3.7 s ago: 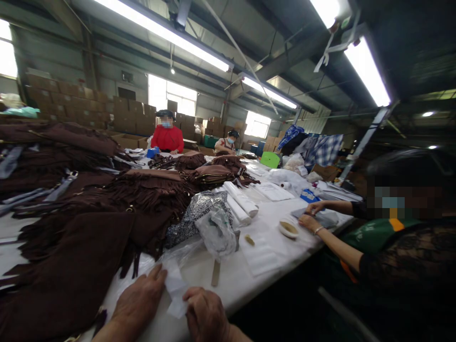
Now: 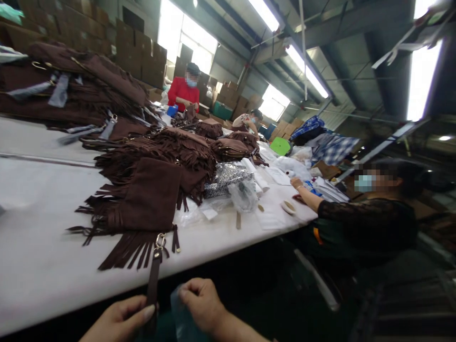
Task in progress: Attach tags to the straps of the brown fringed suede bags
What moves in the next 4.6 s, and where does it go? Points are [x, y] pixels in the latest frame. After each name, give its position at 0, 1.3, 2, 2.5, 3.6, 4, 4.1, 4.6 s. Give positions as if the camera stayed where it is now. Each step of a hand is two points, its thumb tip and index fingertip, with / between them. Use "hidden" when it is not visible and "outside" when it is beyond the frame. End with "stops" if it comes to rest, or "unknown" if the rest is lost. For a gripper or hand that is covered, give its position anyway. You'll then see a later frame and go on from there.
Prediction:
clear plastic strap sleeve: [183, 314] [192, 321] [187, 320] [184, 315] [190, 297] [193, 304] [193, 307] [193, 311]
right hand: [180, 293]/[179, 301] [186, 305]/[184, 306] [182, 308]/[181, 308] [183, 307]/[183, 307] [192, 296]/[192, 294] [193, 299]/[191, 297] stops

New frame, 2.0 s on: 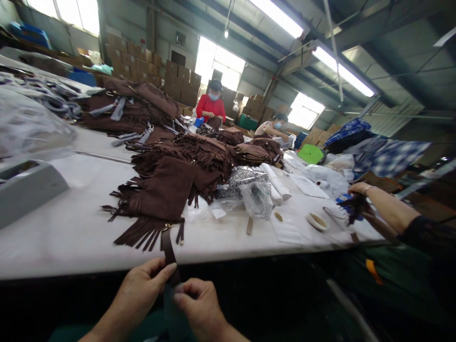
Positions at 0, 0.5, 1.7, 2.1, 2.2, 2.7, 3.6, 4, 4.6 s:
clear plastic strap sleeve: [175, 312] [173, 307] [182, 290] [183, 298] [183, 301] [181, 303] [183, 302] [191, 277] [190, 286]
left hand: [177, 265]/[174, 273] [180, 263]/[176, 270] [188, 263]/[184, 262] [189, 260]/[187, 262] [190, 260]/[187, 263] [190, 260]/[188, 263] [191, 265]/[182, 270] unknown
right hand: [171, 297]/[172, 298] [173, 297]/[175, 299] [184, 289]/[186, 288] [183, 290]/[184, 290] [182, 291]/[184, 290] [182, 290]/[183, 292] [185, 284]/[182, 292] [190, 275]/[195, 277] [193, 270]/[188, 276]

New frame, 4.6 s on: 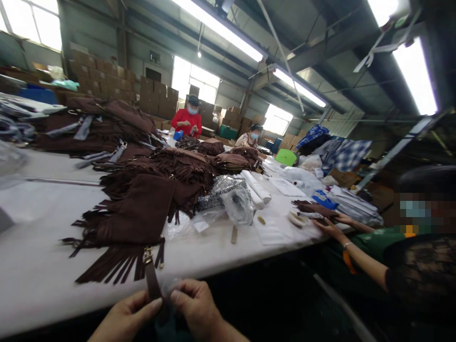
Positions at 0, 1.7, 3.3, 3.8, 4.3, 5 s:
clear plastic strap sleeve: [167, 314] [140, 340] hidden [167, 296] [163, 298] [159, 300]
left hand: [165, 297]/[168, 299] [137, 281]/[139, 293] unknown
right hand: [169, 295]/[166, 303] [132, 341]/[139, 330] unknown

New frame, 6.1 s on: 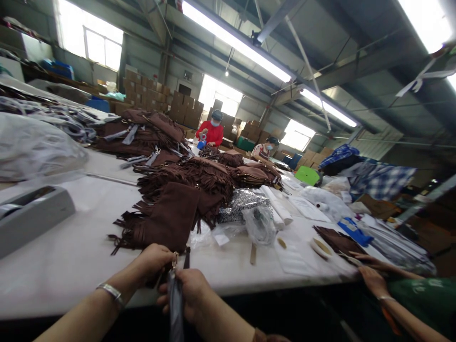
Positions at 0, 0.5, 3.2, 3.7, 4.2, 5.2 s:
clear plastic strap sleeve: [175, 306] [169, 313] [161, 288] [158, 295] [155, 302] [135, 339]
left hand: [178, 258]/[171, 265] [174, 257]/[170, 262] [165, 297]/[156, 309] unknown
right hand: [177, 270]/[162, 279] [187, 257]/[169, 272] [175, 256]/[172, 254] [167, 263]/[170, 258] [179, 260]/[178, 263] [175, 259]/[175, 262]

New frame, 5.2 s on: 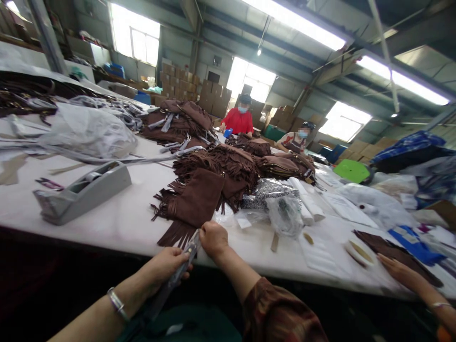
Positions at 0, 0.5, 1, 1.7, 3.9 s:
clear plastic strap sleeve: [173, 278] [169, 274] [178, 254] [171, 278] hidden
right hand: [202, 229]/[202, 232] [194, 255]/[185, 249] [186, 256]/[187, 251] [187, 252]/[191, 251] [304, 225]/[305, 230]

